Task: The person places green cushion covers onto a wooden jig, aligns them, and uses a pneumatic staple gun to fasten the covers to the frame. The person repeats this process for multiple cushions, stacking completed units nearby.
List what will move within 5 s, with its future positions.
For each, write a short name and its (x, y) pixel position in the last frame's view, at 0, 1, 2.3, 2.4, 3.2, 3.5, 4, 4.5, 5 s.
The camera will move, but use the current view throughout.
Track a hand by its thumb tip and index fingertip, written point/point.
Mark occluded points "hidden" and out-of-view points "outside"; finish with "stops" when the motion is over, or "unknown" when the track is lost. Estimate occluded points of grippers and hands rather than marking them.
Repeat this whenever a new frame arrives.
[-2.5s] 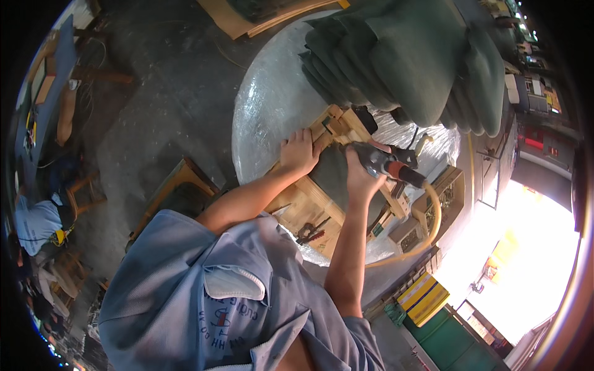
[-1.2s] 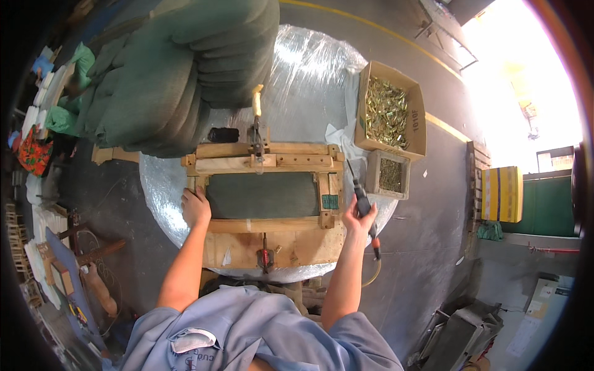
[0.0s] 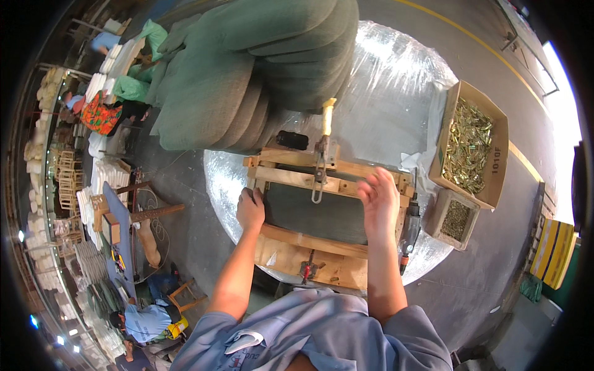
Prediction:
green cushion: (314, 212) (314, 212) (314, 212) (314, 212) (323, 197) (326, 194) (335, 193) (327, 212) (263, 227)
wooden guide bar with holes: (311, 181) (311, 181) (311, 181) (327, 183) (223, 231) (227, 213) (230, 204) (231, 205) (220, 212)
yellow-handled toggle clamp: (324, 148) (335, 134) (325, 140) stops
left hand: (256, 191)/(250, 194) (261, 187)/(252, 188) (289, 189)/(271, 167) (316, 188)/(312, 163) (233, 252)/(233, 250) (236, 226)/(238, 226) (239, 222)/(226, 216) (230, 210)/(222, 205) (269, 212)/(306, 200)
right hand: (382, 176)/(379, 172) (325, 81)/(335, 81) (310, 283)/(307, 285) (310, 291)/(310, 292) (319, 236)/(322, 230) (321, 236)/(325, 232) (359, 212)/(356, 213) (352, 228)/(361, 228) (199, 332)/(209, 311)

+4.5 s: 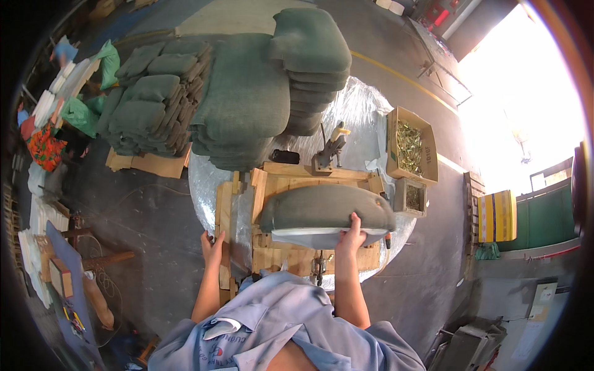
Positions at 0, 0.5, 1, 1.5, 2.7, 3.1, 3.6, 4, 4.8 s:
green cushion: (326, 211) (322, 204) (358, 235) (375, 118) (370, 124) stops
green cushion: (246, 88) (246, 88) (246, 88) (246, 88) (239, 91) (234, 90) (282, 178) (322, 220) (362, 263)
left hand: (222, 233)/(207, 233) (314, 196)/(330, 190) (360, 214)/(374, 226) (327, 212)/(321, 208) (280, 207)/(263, 188) (278, 206)/(262, 186) (255, 195)/(257, 190) (303, 204)/(294, 179) (312, 236)/(332, 250)
right hand: (353, 214)/(356, 217) (312, 313)/(321, 275) (377, 291)/(370, 284) (397, 150)/(390, 157) (289, 100)/(290, 107) (276, 102)/(281, 104) (356, 261)/(358, 226) (331, 303)/(346, 284) (404, 274)/(392, 264)

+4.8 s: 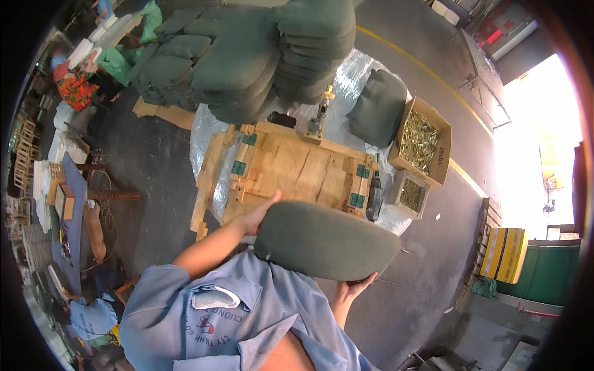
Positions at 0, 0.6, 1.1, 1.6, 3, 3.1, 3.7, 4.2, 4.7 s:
green cushion: (327, 241) (323, 177) (309, 174) (306, 171) (311, 167) (311, 167) (310, 169) (301, 173) (303, 173)
wooden flap with green hinges: (353, 184) (353, 184) (353, 184) (353, 184) (368, 173) (369, 173) (369, 182) (366, 175) (358, 176)
left hand: (281, 197)/(301, 219) (261, 158)/(246, 138) (247, 158)/(237, 145) (362, 207)/(364, 196) (363, 188)/(361, 182) (363, 188)/(361, 183) (353, 180)/(355, 166) (352, 188)/(354, 171) (257, 177)/(242, 164)
right hand: (377, 274)/(370, 259) (374, 206)/(369, 201) (353, 198)/(345, 192) (336, 203)/(330, 202) (348, 181)/(356, 175) (358, 183)/(362, 182) (361, 188)/(364, 198) (356, 190)/(360, 196) (348, 154)/(352, 144)

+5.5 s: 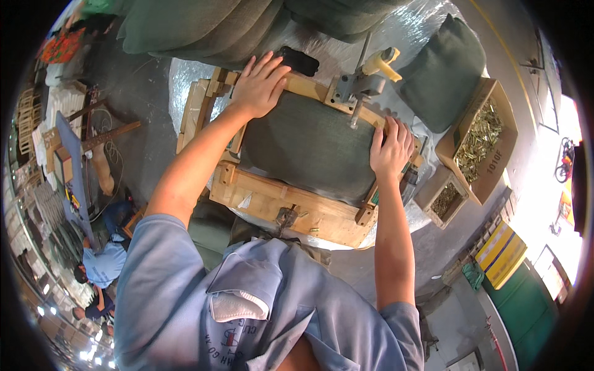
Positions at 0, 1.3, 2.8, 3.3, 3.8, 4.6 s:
green cushion: (309, 148) (309, 148) (320, 140) (320, 135) (322, 140) (316, 146)
red-handled toggle clamp: (287, 218) (294, 205) (291, 207) (287, 215) (285, 217) (289, 214)
left hand: (283, 80)/(286, 66) (272, 187)/(284, 179) (282, 182)/(299, 159) (281, 177)/(299, 154) (284, 181)/(297, 156) (291, 108)/(293, 80)
right hand: (380, 128)/(392, 116) (276, 226)/(281, 225) (290, 187)/(293, 198) (274, 228)/(276, 230) (300, 182)/(304, 186) (384, 130)/(389, 122)

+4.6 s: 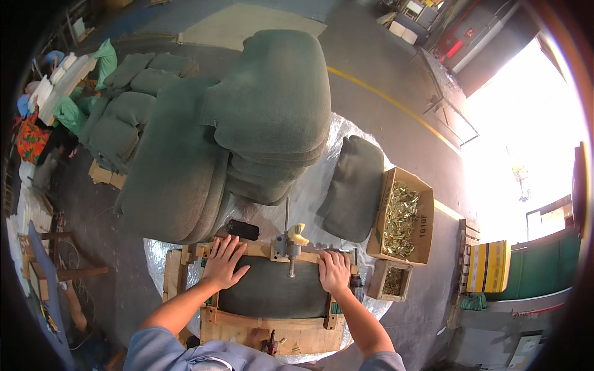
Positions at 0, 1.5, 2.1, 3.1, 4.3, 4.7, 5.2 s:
wooden guide bar with holes: (173, 276) (162, 294) (253, 275) (279, 265) (286, 266) (284, 263) (288, 268)
left hand: (248, 268)/(243, 245) (168, 312)/(152, 301) (248, 287)/(242, 267) (279, 276)/(280, 261) (288, 282)/(287, 265) stops
right hand: (321, 261)/(323, 254) (303, 329)/(305, 324) (287, 342)/(288, 337) (306, 333)/(305, 329) (305, 184)/(302, 195) (293, 185)/(299, 196) (292, 198)/(297, 204)

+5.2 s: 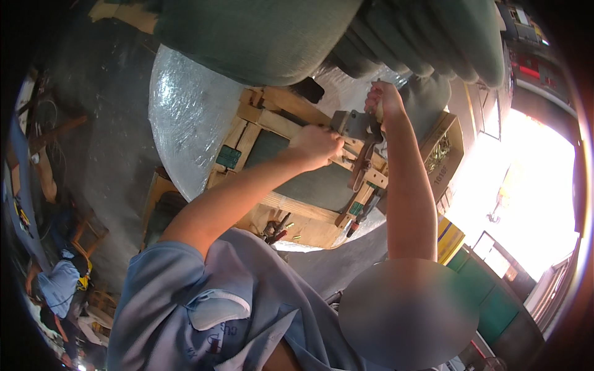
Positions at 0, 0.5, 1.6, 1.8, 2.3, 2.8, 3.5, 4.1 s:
small brass bracket: hidden (292, 226) (292, 226) (290, 221) (286, 207) (289, 203) (297, 163) (295, 153)
small brass bracket: (297, 239) (297, 239) (297, 239) (298, 237) (300, 234) (366, 188) stops
left hand: (327, 161)/(332, 147) (294, 129)/(281, 109) (283, 170)/(273, 163) (295, 224)/(288, 220) (282, 213)/(278, 207) (286, 215)/(280, 209) (294, 168)/(286, 157) (288, 151)/(283, 148)
right hand: (373, 81)/(376, 89) (402, 124)/(394, 117) (348, 202)/(356, 198) (299, 231)/(304, 224) (294, 227)/(298, 223) (358, 177)/(358, 176) (355, 180)/(356, 178) (355, 182)/(357, 180)

